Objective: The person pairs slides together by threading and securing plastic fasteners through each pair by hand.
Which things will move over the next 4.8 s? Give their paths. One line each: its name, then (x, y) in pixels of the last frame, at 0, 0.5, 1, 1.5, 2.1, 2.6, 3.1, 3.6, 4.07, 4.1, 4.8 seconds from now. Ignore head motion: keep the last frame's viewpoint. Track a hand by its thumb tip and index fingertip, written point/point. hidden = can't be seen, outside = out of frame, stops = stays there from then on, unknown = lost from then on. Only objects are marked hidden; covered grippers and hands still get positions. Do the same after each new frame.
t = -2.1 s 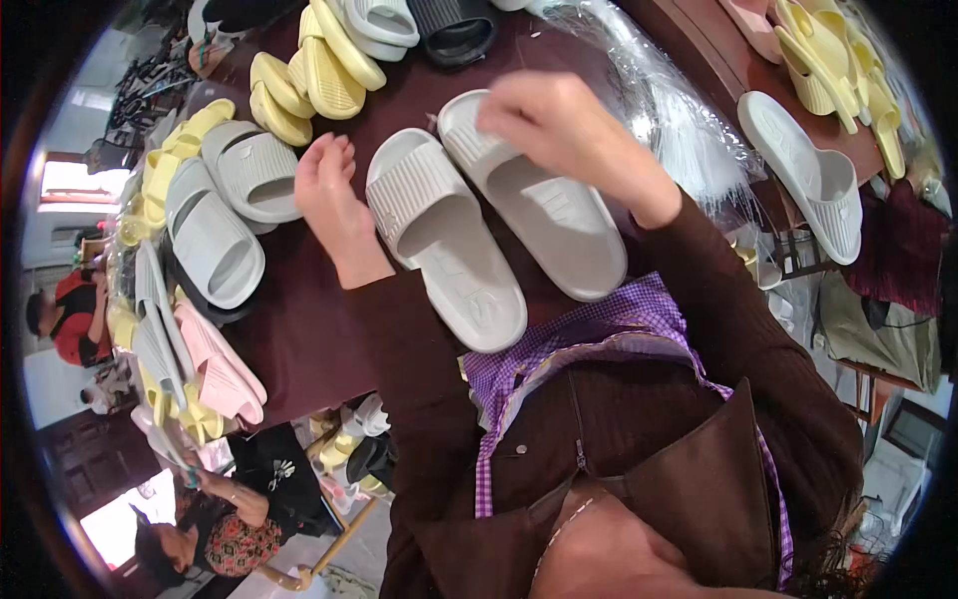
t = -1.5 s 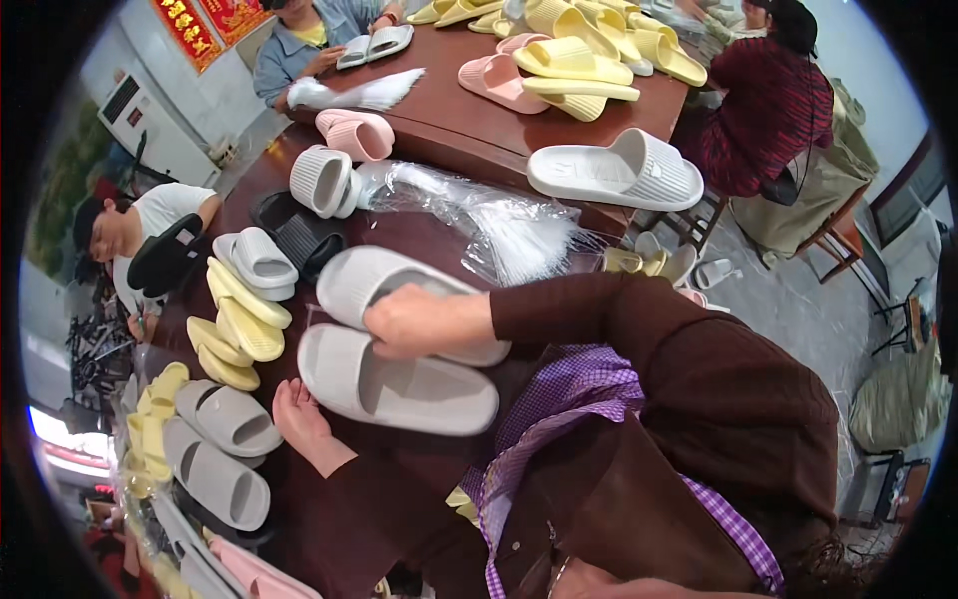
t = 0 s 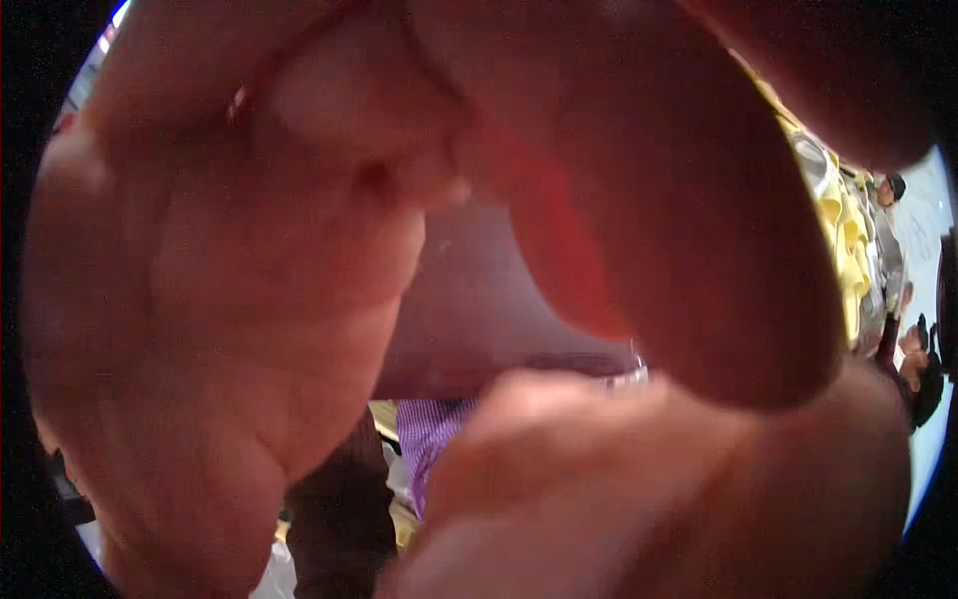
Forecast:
light gray ribbed slide: (239, 179) (239, 179) (239, 179) (239, 179) (222, 187) (253, 233) (427, 243) (452, 245) (514, 318) (512, 318) (560, 257)
light gray ribbed slide: (239, 114) (239, 114) (239, 114) (239, 114) (233, 112) (305, 110) (456, 136) (451, 139) (370, 262) (363, 262) (476, 239)
left hand: (236, 404)/outside (198, 284)/outside unknown

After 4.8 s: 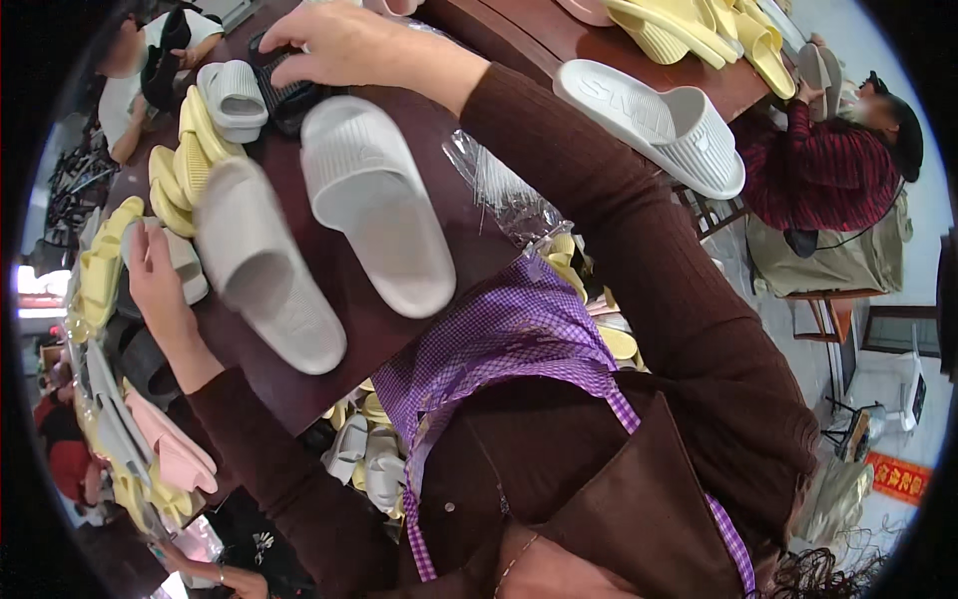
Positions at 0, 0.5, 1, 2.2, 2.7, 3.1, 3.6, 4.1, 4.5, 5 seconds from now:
thin white plastic fastener: hidden hidden (472, 207) (319, 382) (355, 338) (376, 244) (400, 317) (411, 334) (381, 270) (367, 213)
left hand: (150, 228)/(145, 221) (493, 225)/(481, 222) (472, 226)/(466, 226) (300, 448)/(299, 443) (330, 375)/(329, 360) (338, 284)/(339, 254) (379, 335)/(372, 325) (400, 353)/(394, 358) (395, 321)/(391, 337) (391, 259)/(387, 278)
right hand: (283, 80)/(272, 61) (459, 107)/(446, 102) (475, 116)/(459, 110) (482, 129)/(460, 121) (407, 279)/(378, 271) (421, 250)/(414, 236) (472, 198)/(475, 215) (422, 263)/(444, 260) (396, 223)/(421, 220) (368, 118)/(383, 118)

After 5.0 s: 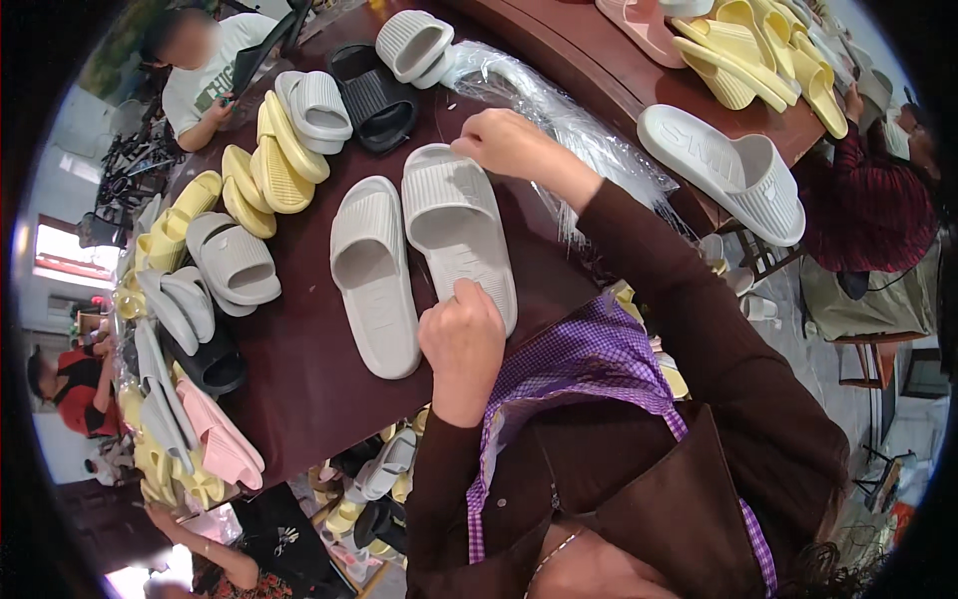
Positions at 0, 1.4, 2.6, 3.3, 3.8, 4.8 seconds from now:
thin white plastic fastener: (455, 240) (444, 210) (408, 151) (397, 138) (349, 188) (378, 161)
left hand: (477, 287)/(472, 304) (465, 258)/(458, 263) (430, 310)/(429, 310) (379, 254)/(383, 243) (381, 248)/(385, 235) (386, 178)/(390, 174)
right hand: (458, 147)/(470, 148) (427, 168)/(443, 164) (424, 162)/(430, 157) (421, 153)/(419, 146) (371, 175)/(365, 177) (394, 166)/(390, 165)

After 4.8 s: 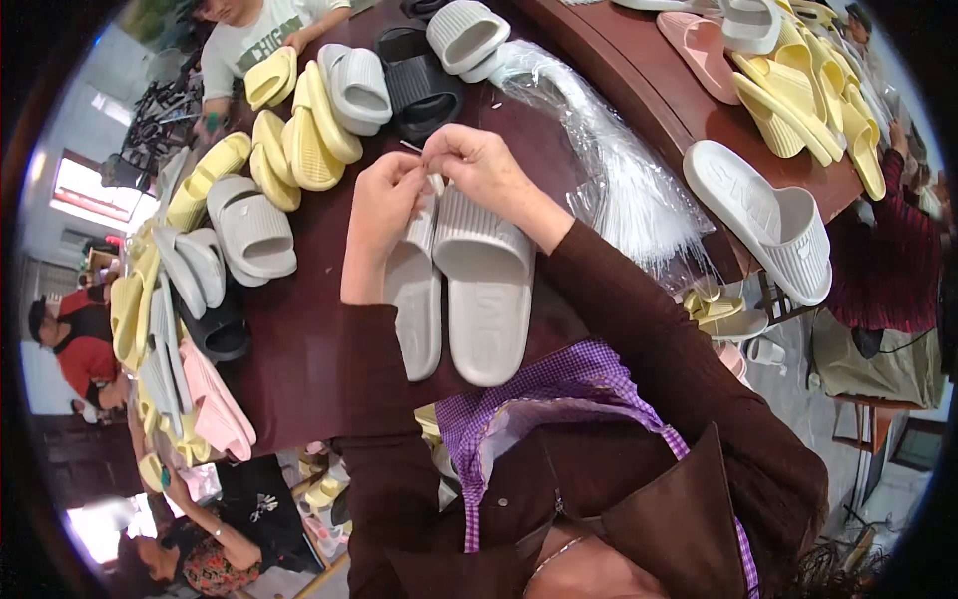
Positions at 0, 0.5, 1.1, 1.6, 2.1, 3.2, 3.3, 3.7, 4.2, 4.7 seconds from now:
light gray ribbed slide: (485, 270) (485, 270) (485, 270) (485, 270) (485, 270) (495, 240) (494, 240) (517, 178) outside (634, 10)
light gray ribbed slide: (413, 273) (413, 273) (413, 273) (413, 273) (413, 273) (414, 276) (415, 276) (473, 260) (708, 18) hidden
thin white plastic fastener: (416, 150) (421, 152) (422, 171) (422, 172) (418, 176) hidden hidden hidden hidden hidden
right hand: (432, 158)/(427, 156) (438, 153)/(433, 149) (441, 177)/(445, 179) (444, 177)/(447, 179) (437, 179)/(438, 180) (441, 272)/(453, 239) (438, 265)/(451, 231) (467, 203)/(478, 183) outside (493, 129)/(483, 108)

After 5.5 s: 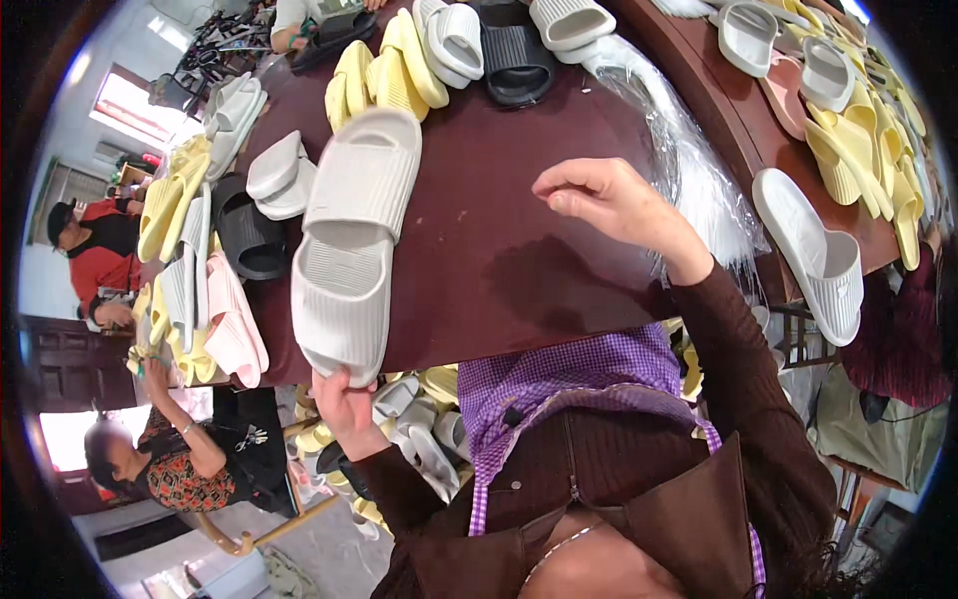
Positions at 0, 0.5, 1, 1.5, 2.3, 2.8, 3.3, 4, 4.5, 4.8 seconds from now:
light gray ribbed slide: (343, 297) (502, 235) (525, 306) (603, 257) (599, 206) stops
light gray ribbed slide: (367, 180) (454, 162) (376, 272) (357, 292) (443, 222) stops
thin white plastic fastener: hidden hidden hidden hidden hidden hidden (753, 287) (704, 338) (615, 285) (566, 303)
left hand: (341, 370)/(326, 337) (514, 326)/(526, 317) (327, 278)/(335, 262) (308, 285)/(280, 243) (660, 230)/(650, 220) (658, 216)/(653, 208) (669, 248)/(675, 228) (682, 312)/(696, 298) (593, 318)/(611, 316) (501, 340)/(532, 349)
right hand: (556, 204)/(544, 190) (541, 256)/(530, 231) (578, 283)/(559, 251) (641, 168)/(634, 149) (688, 187)/(686, 171) (697, 196)/(696, 180) (747, 312)/(764, 300) (723, 358)/(721, 355) (663, 234)/(651, 202) (668, 219)/(654, 183)

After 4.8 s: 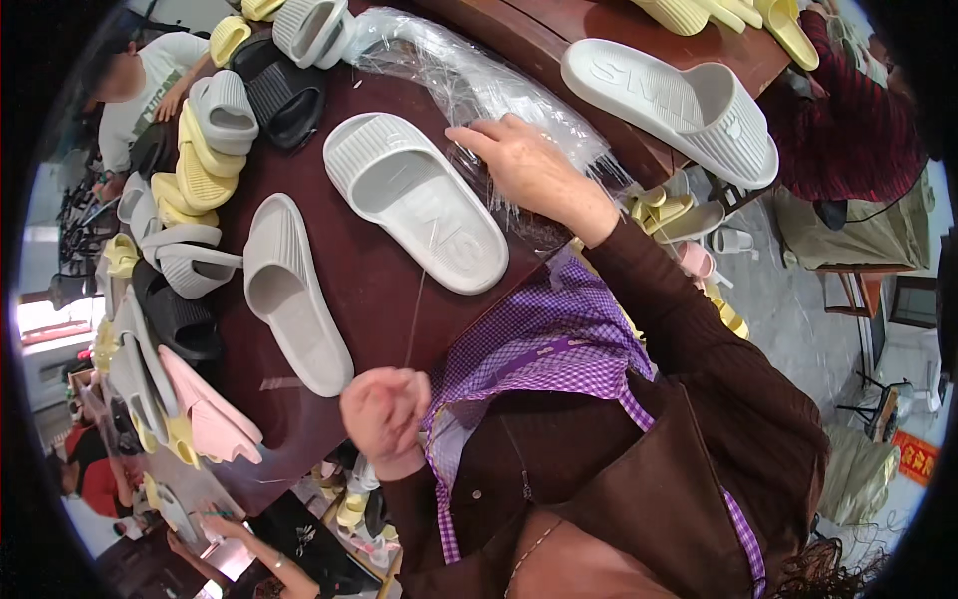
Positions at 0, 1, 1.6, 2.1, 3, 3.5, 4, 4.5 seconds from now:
light gray ribbed slide: (295, 294) (295, 294) (295, 294) (295, 294) (295, 294) (302, 287) (297, 292) (314, 334)
thin white plastic fastener: (416, 317) (417, 320) (389, 238) (377, 171) (309, 179) (262, 190) (276, 182) (261, 186)
left hand: (375, 388)/(407, 380) (406, 373)/(413, 359) (412, 266)/(408, 290) (396, 251)/(400, 258) (296, 298)/(298, 294) (298, 263)/(298, 253) (295, 268)/(294, 257) (274, 203)/(281, 192)
right hand: (498, 157)/(461, 132) (448, 270)/(438, 259) (408, 196)/(400, 192) (365, 109)/(375, 95) (337, 168)/(341, 164) (279, 186)/(276, 184) (288, 169)/(288, 166) (267, 199)/(268, 197)

